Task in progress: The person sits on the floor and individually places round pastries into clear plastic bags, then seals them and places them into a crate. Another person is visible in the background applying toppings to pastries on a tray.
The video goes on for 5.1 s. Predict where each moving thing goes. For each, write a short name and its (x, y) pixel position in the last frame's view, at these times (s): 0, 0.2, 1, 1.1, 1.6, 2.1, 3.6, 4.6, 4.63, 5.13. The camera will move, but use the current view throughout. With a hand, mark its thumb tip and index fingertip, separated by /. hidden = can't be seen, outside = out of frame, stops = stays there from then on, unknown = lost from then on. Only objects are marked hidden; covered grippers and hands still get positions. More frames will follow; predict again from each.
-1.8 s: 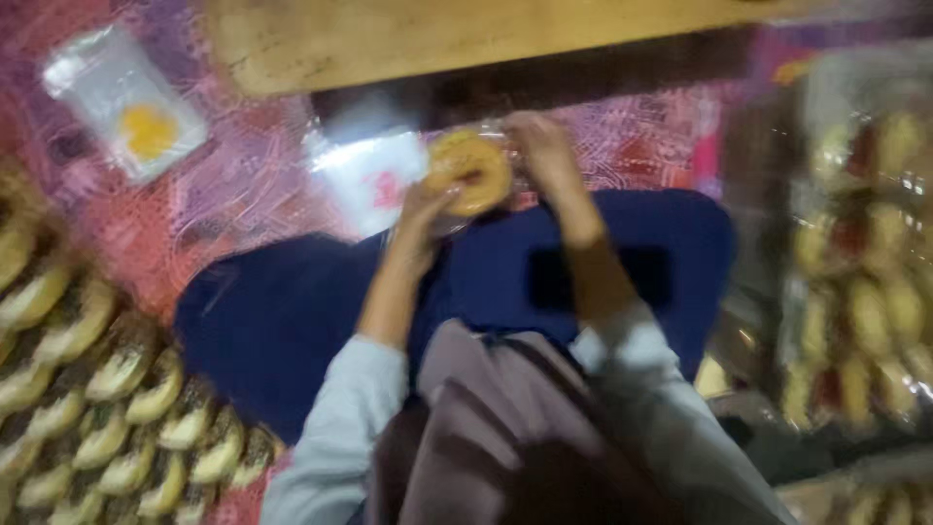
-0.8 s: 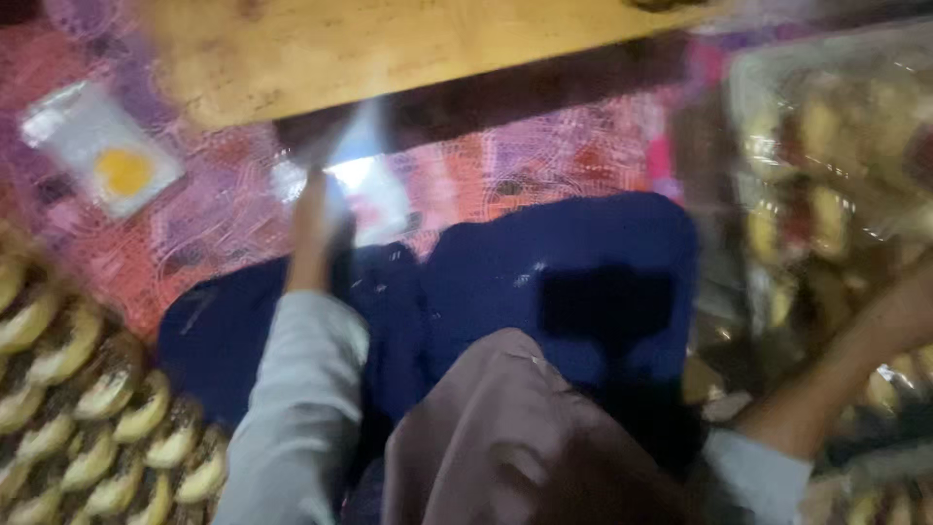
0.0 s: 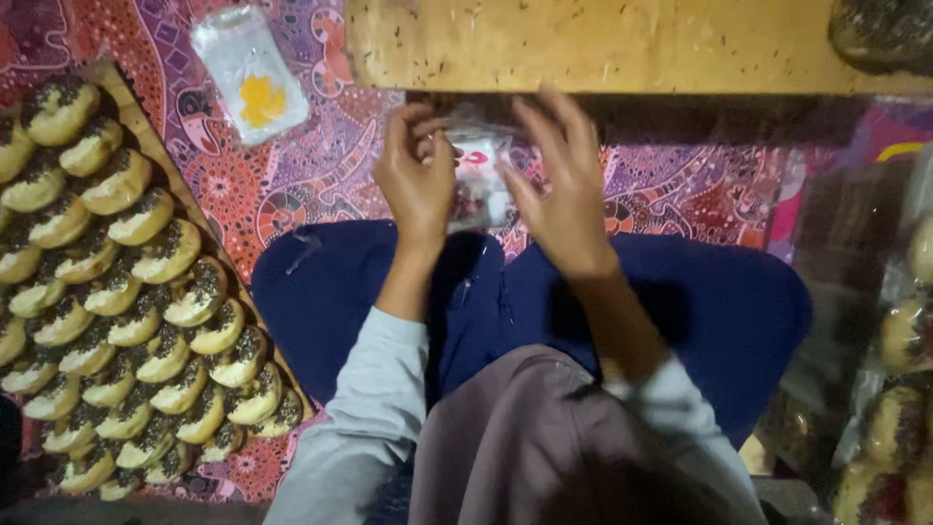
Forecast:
donut with chocolate sprinkles and cheese: hidden hidden hidden hidden outside outside (306, 339) (254, 269) (255, 265) (467, 197)
clear plastic bag with red logo: (469, 163) (508, 137) (484, 87) (494, 88) (414, 28) (358, 31) (341, 305) (304, 240) (302, 241) (484, 193)
left hand: (443, 129)/(433, 101) (504, 175)/(507, 171) (442, 85)/(436, 64) (461, 86)/(451, 59) outside (305, 14)/outside (318, 290)/(316, 276) (270, 303)/(288, 306) (273, 303)/(290, 310) (447, 206)/(440, 205)
right hand: (515, 171)/(520, 132) (503, 159)/(501, 124) (544, 67)/(540, 20) (520, 95)/(509, 51) outside (478, 6)/outside (322, 305)/(299, 291) (361, 220)/(367, 230) (361, 227)/(370, 236) (507, 175)/(505, 169)

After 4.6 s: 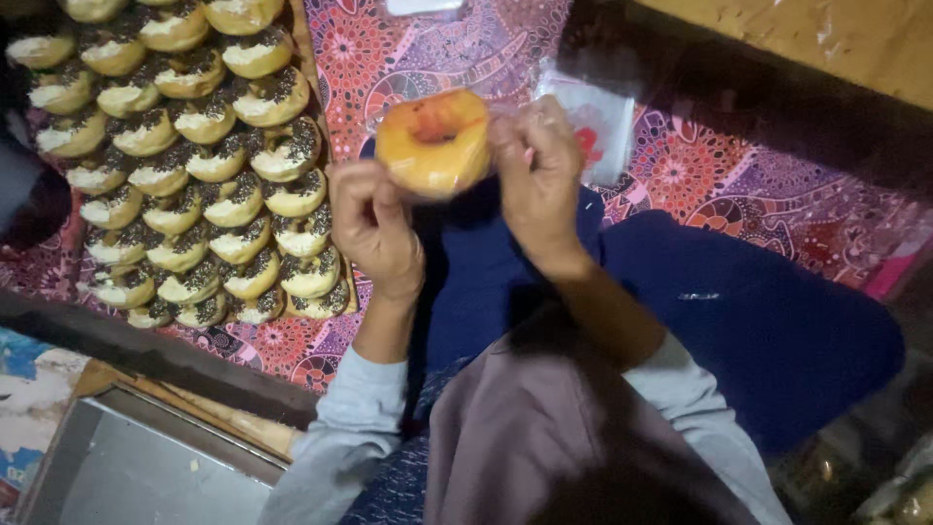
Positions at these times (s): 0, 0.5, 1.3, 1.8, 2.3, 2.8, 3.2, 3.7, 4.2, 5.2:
donut with chocolate sprinkles and cheese: (434, 141) (607, 167) (689, 185) stops
donut with chocolate sprinkles and cheese: hidden hidden hidden hidden hidden outside outside (657, 9) (597, 59) (451, 254)
clear plastic bag with red logo: (437, 141) (605, 168) hidden hidden (680, 188) stops
clear plastic bag with red logo: hidden hidden (608, 118) (706, 34) outside outside outside (633, 6) (592, 56) (449, 241)
left hand: (392, 193)/(400, 208) (575, 166)/(568, 162) (593, 96)/(579, 41) (687, 87)/(680, 2) outside outside outside (625, 62)/(619, 39) (598, 70)/(595, 46) (424, 198)/(426, 182)
right hand: (505, 151)/(504, 165) (632, 160)/(628, 154) (648, 107)/(653, 91) (663, 100)/(715, 16) unknown

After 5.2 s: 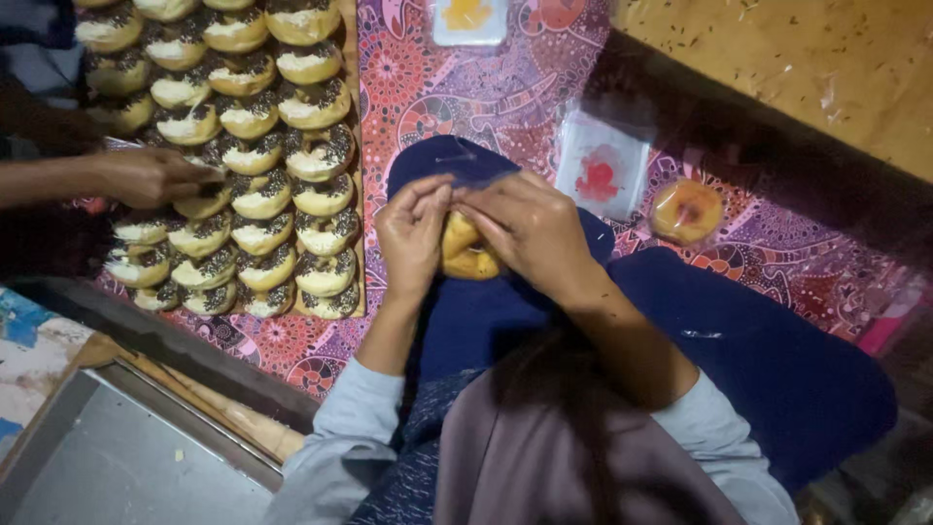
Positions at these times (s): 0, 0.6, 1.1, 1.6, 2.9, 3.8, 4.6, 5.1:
donut with chocolate sprinkles and cheese: (685, 210) (685, 210) (685, 210) (685, 210) (812, 348) hidden hidden hidden
donut with chocolate sprinkles and cheese: (469, 245) (483, 212) (462, 220) (524, 186) (809, 358) hidden outside hidden
clear plastic bag with red logo: (466, 233) (482, 193) (466, 219) (532, 186) (826, 364) hidden hidden hidden
clear plastic bag with red logo: hidden hidden hidden hidden hidden (683, 137) (715, 158) (794, 161)
left hand: (445, 189)/(448, 175) (452, 228)/(448, 204) (417, 199)/(427, 206) (503, 215)/(502, 226) (748, 302)/(799, 256) (616, 135)/(624, 107) (712, 172)/(727, 164) (812, 176)/(836, 87)
right hand: (475, 216)/(469, 199) (510, 254)/(511, 190) (507, 181)/(492, 178) (581, 196)/(583, 194) (877, 396)/(870, 369) unknown

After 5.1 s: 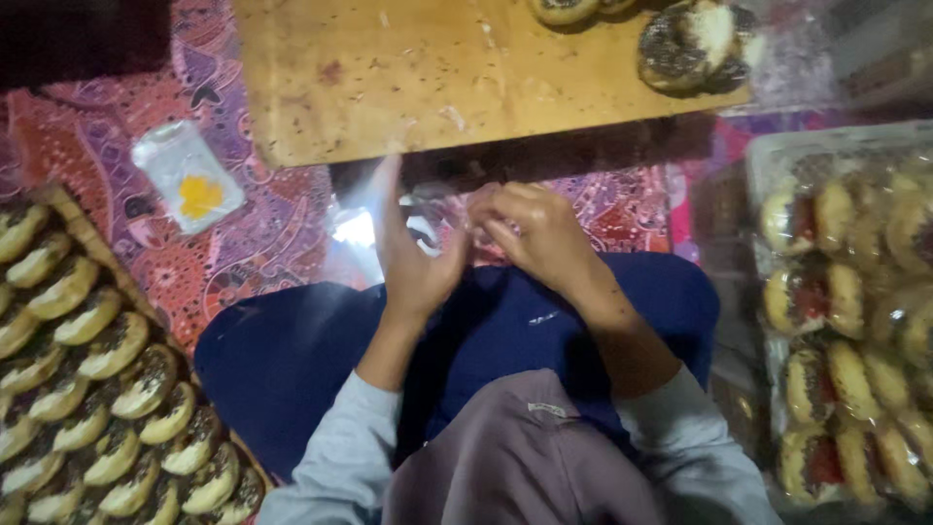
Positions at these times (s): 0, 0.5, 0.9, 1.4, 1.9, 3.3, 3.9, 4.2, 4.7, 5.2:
donut with chocolate sprinkles and cheese: (566, 9) (566, 9) (566, 9) outside (398, 155) (363, 206) (359, 208) (344, 226) (297, 372) (265, 414)
clear plastic bag with red logo: (437, 216) (473, 131) (486, 97) (435, 75) (387, 120) (363, 191) (361, 199) (349, 223) (297, 353) (265, 398)
left hand: (454, 218)/(410, 166) (492, 209)/(454, 168) (457, 96)/(453, 61) (360, 58)/(395, 46) (317, 131)/(344, 78) (338, 203)/(349, 171) (334, 213)/(338, 184) (314, 231)/(327, 204) (256, 374)/(257, 359) (254, 391)/(254, 380)
right hand: (493, 208)/(487, 196) (486, 189)/(496, 126) (492, 136)/(499, 102) (559, 71)/outside (403, 200)/(426, 109) (384, 196)/(382, 174) (401, 215)/(405, 191) (483, 209)/(504, 146) (311, 378)/(304, 338) (252, 402)/(230, 393)

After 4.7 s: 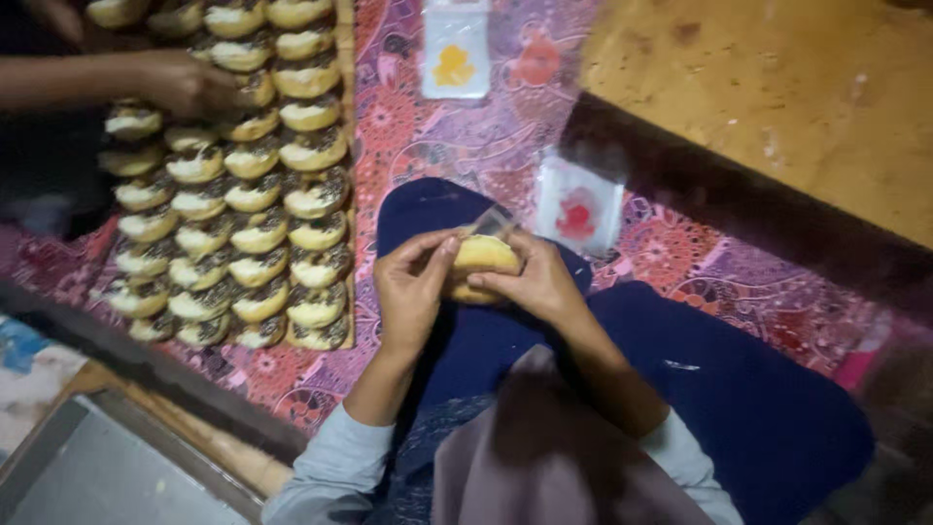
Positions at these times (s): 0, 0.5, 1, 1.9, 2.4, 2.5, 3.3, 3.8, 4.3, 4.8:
donut with chocolate sprinkles and cheese: (483, 267) (447, 284) (443, 260) (448, 268) (644, 252) (645, 255) (651, 261) (657, 266) stops
donut with chocolate sprinkles and cheese: hidden hidden hidden hidden hidden hidden hidden outside (738, 132) (655, 108)
clear plastic bag with red logo: (487, 251) (452, 270) (447, 246) (446, 267) (644, 250) (643, 256) (651, 261) (657, 266) stops
clear plastic bag with red logo: hidden hidden hidden hidden hidden (575, 198) (704, 188) (677, 82) (621, 63) (658, 89)
left hand: (451, 245)/(455, 233) (428, 256)/(432, 247) (418, 264)/(422, 249) (417, 268)/(418, 288) (567, 188)/(573, 163) (563, 188)/(570, 171) (666, 226)/(680, 206) (638, 60)/(637, 34) (557, 38)/(593, 20) (663, 166)/(663, 132)
right hand: (478, 279)/(488, 240) (450, 268)/(443, 249) (500, 266)/(497, 231) (485, 261)/(498, 276) (681, 229)/(687, 229) (676, 221)/(697, 215) (655, 204)/(693, 155) (877, 47)/outside (725, 152)/(811, 73) (651, 134)/(729, 83)

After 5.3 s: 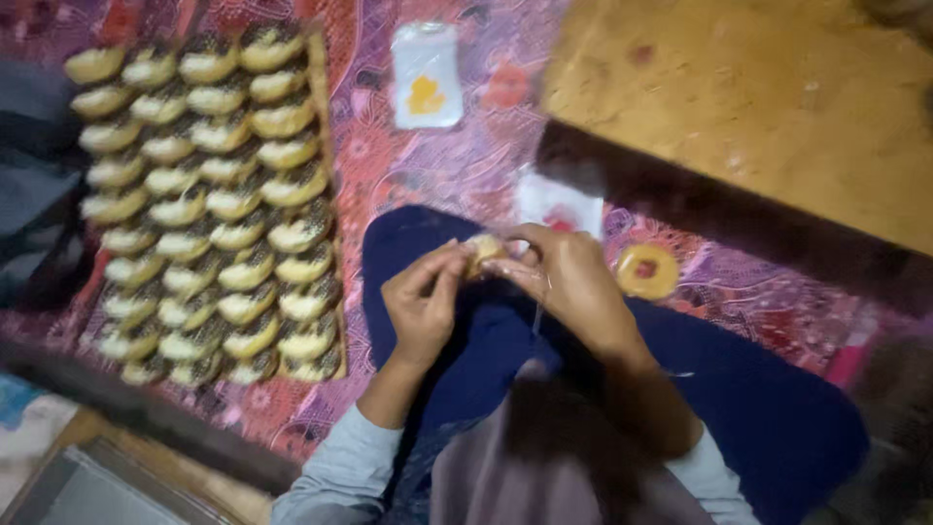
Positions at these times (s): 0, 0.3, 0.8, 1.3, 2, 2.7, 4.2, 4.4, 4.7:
donut with chocolate sprinkles and cheese: (646, 271) (646, 271) (646, 271) (646, 271) (646, 271) (646, 271) (680, 295) (722, 355) outside
donut with chocolate sprinkles and cheese: (485, 255) (444, 313) (451, 284) (464, 285) (452, 294) (465, 300) (676, 265) (727, 369) outside
clear plastic bag with red logo: (485, 252) (444, 299) (452, 278) (464, 283) (453, 294) (468, 300) (676, 265) (727, 369) outside
left hand: (463, 256)/(468, 250) (423, 280)/(432, 272) (433, 281)/(436, 265) (422, 265)/(433, 267) (419, 310)/(415, 327) (433, 315)/(425, 327) (706, 318)/(702, 262) (702, 368)/(734, 317) (598, 204)/(597, 178)
right hand: (502, 273)/(510, 240) (448, 302)/(447, 285) (503, 281)/(505, 238) (506, 250)/(485, 260) (491, 280)/(493, 277) (543, 265)/(543, 257) (718, 298)/(686, 289) (747, 365)/(742, 340) outside

